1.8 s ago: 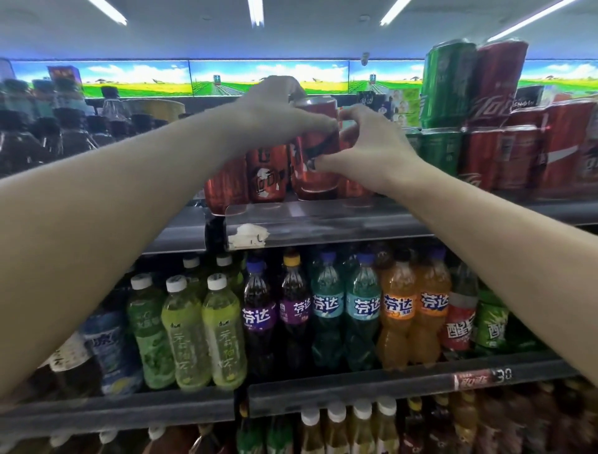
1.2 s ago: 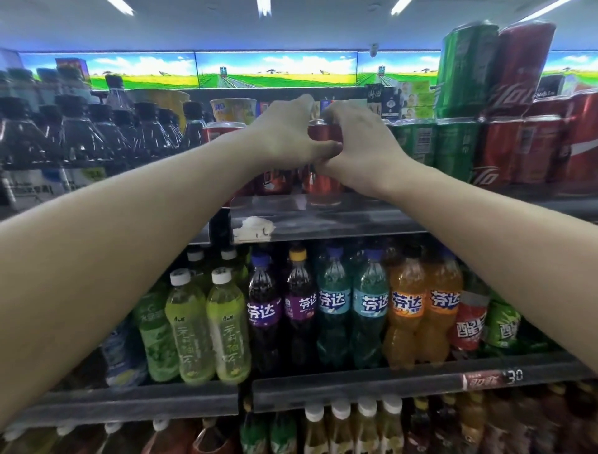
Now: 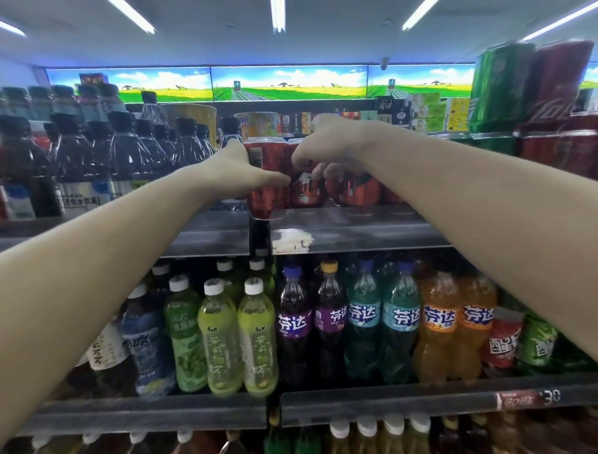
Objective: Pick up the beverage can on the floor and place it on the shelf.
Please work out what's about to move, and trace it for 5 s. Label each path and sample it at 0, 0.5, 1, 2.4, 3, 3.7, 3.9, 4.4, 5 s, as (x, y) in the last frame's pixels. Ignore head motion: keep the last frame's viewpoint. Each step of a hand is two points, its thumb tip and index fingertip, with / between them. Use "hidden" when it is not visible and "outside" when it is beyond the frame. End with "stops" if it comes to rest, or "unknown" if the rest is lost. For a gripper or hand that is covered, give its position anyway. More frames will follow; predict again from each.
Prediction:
red cola can: (267, 176) (261, 141) (343, 47) (355, 99) (348, 104) (346, 105) (345, 105) (341, 107) (338, 113)
red cola can: (306, 175) (308, 167) (413, 41) (395, 98) (395, 99) (395, 97) (396, 98) (391, 100) (391, 99)
left hand: (298, 184)/(264, 167) (282, 143)/(274, 137) (382, 35)/(332, 47) (374, 103)/(365, 105) (371, 115)/(351, 116) (368, 124)/(343, 121) (366, 126)/(345, 122) (368, 125)/(341, 120) (355, 111)/(318, 107)
right hand: (301, 166)/(309, 157) (293, 165)/(308, 163) (402, 35)/(410, 33) (382, 100)/(395, 92) (380, 106)/(403, 88) (380, 121)/(392, 113) (381, 122)/(393, 113) (373, 116)/(401, 98) (379, 96)/(415, 86)

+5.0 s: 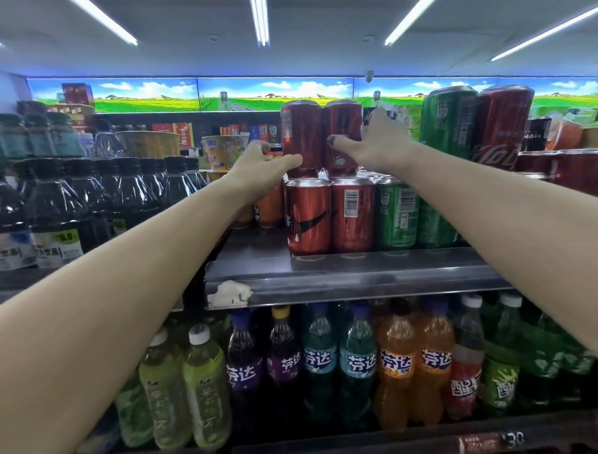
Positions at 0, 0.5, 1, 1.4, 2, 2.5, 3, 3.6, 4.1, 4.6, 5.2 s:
orange Fanta can: hidden hidden outside outside outside outside outside outside (239, 304) (191, 191) (211, 218)
orange Fanta can: hidden hidden outside outside outside outside outside outside (332, 347) (246, 208) (237, 221)
left hand: (302, 152)/(270, 143) (282, 288)/(266, 268) outside outside outside outside outside outside (274, 370)/(238, 274) (214, 207)/(176, 171) (227, 232)/(210, 217)
right hand: (327, 135)/(368, 122) (317, 251)/(321, 249) outside outside outside outside outside outside (307, 327)/(330, 287) (222, 192)/(252, 188) (234, 210)/(253, 164)

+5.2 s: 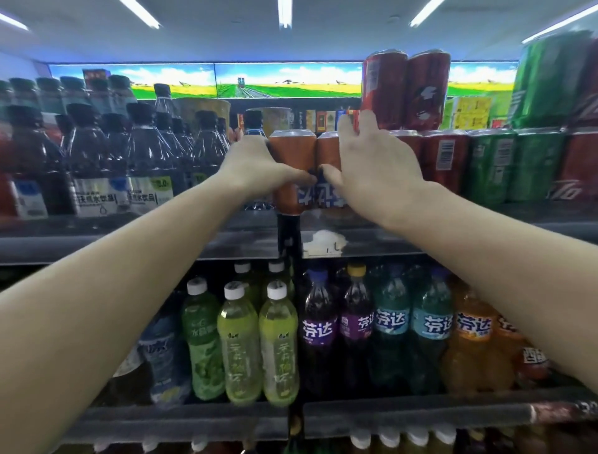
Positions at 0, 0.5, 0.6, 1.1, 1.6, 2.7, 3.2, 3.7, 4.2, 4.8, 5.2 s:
orange Fanta can: (293, 172) (302, 172) (303, 171) (302, 157) (299, 161) stops
orange Fanta can: (331, 170) (339, 168) (340, 167) (339, 153) (334, 157) (342, 168) stops
left hand: (315, 184)/(294, 171) (315, 184)/(279, 148) (310, 183)/(286, 161) (307, 183)/(306, 175) (296, 184)/(289, 195) (432, 301)/(435, 295) outside outside outside outside outside
right hand: (325, 160)/(345, 113) (339, 179)/(336, 171) (340, 188)/(335, 182) (320, 185)/(323, 175) (329, 181)/(327, 186) (487, 249)/(457, 232) outside outside outside outside outside

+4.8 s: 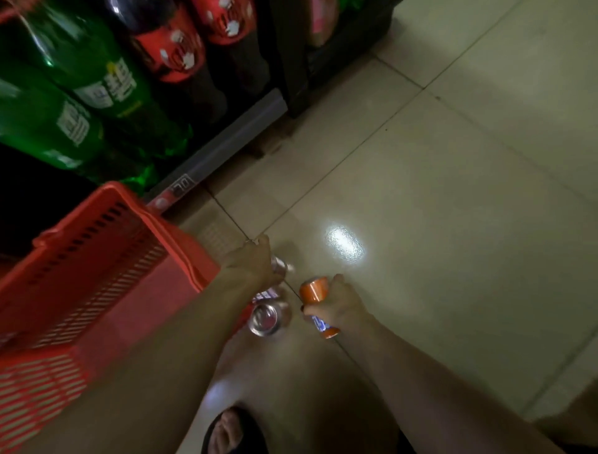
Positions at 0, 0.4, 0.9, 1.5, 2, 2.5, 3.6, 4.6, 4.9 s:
orange Fanta can: (320, 307) (323, 306) (335, 264) hidden hidden hidden hidden hidden hidden
red cola can: (276, 269) (277, 264) (277, 216) hidden hidden hidden hidden hidden hidden
left hand: (284, 271)/(265, 244) (282, 272)/(262, 246) (287, 212)/(258, 200) unknown
right hand: (303, 315)/(328, 288) (308, 310)/(324, 294) (323, 264)/(322, 261) unknown

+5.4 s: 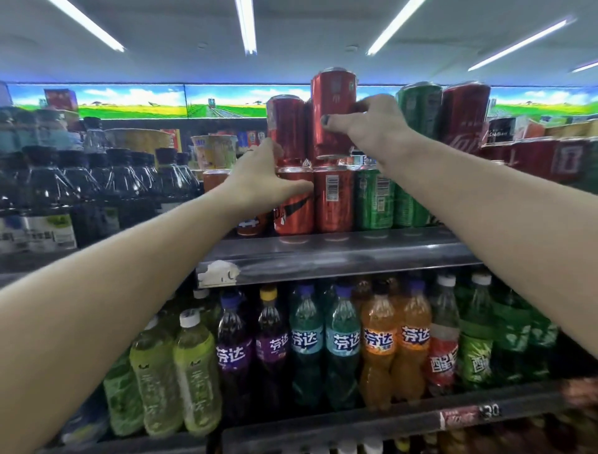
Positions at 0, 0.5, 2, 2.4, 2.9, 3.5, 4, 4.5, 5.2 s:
orange Fanta can: outside outside outside outside outside outside outside (320, 287) (222, 196)
left hand: (314, 185)/(284, 156) (309, 201)/(286, 166) outside outside outside outside outside (297, 316)/(259, 278) (217, 240)/(195, 219)
right hand: (319, 122)/(329, 121) (324, 130)/(340, 126) outside outside outside outside outside (281, 257)/(299, 234) (192, 169)/(232, 162)

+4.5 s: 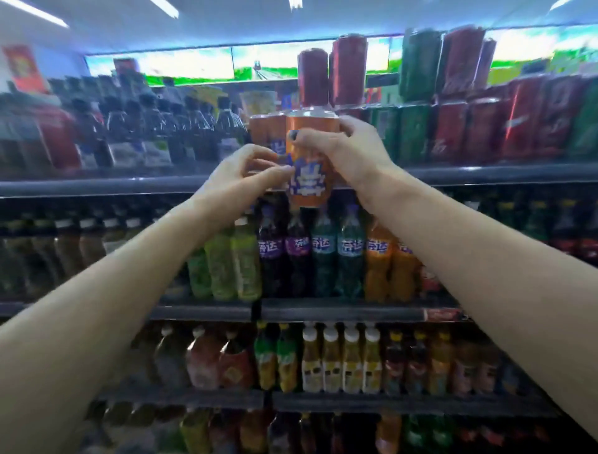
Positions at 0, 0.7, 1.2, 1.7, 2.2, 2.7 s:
orange Fanta can: (311, 158) (263, 126) (263, 135) (256, 136) stops
left hand: (298, 173)/(281, 164) (259, 156)/(245, 145) (262, 150)/(248, 142) (256, 149)/(251, 134) (259, 144)/(263, 135) (258, 148)/(255, 139)
right hand: (290, 139)/(304, 133) (244, 106)/(270, 103) (245, 121)/(274, 116) (274, 152)/(270, 134) (267, 150)/(262, 143) (272, 150)/(278, 143)

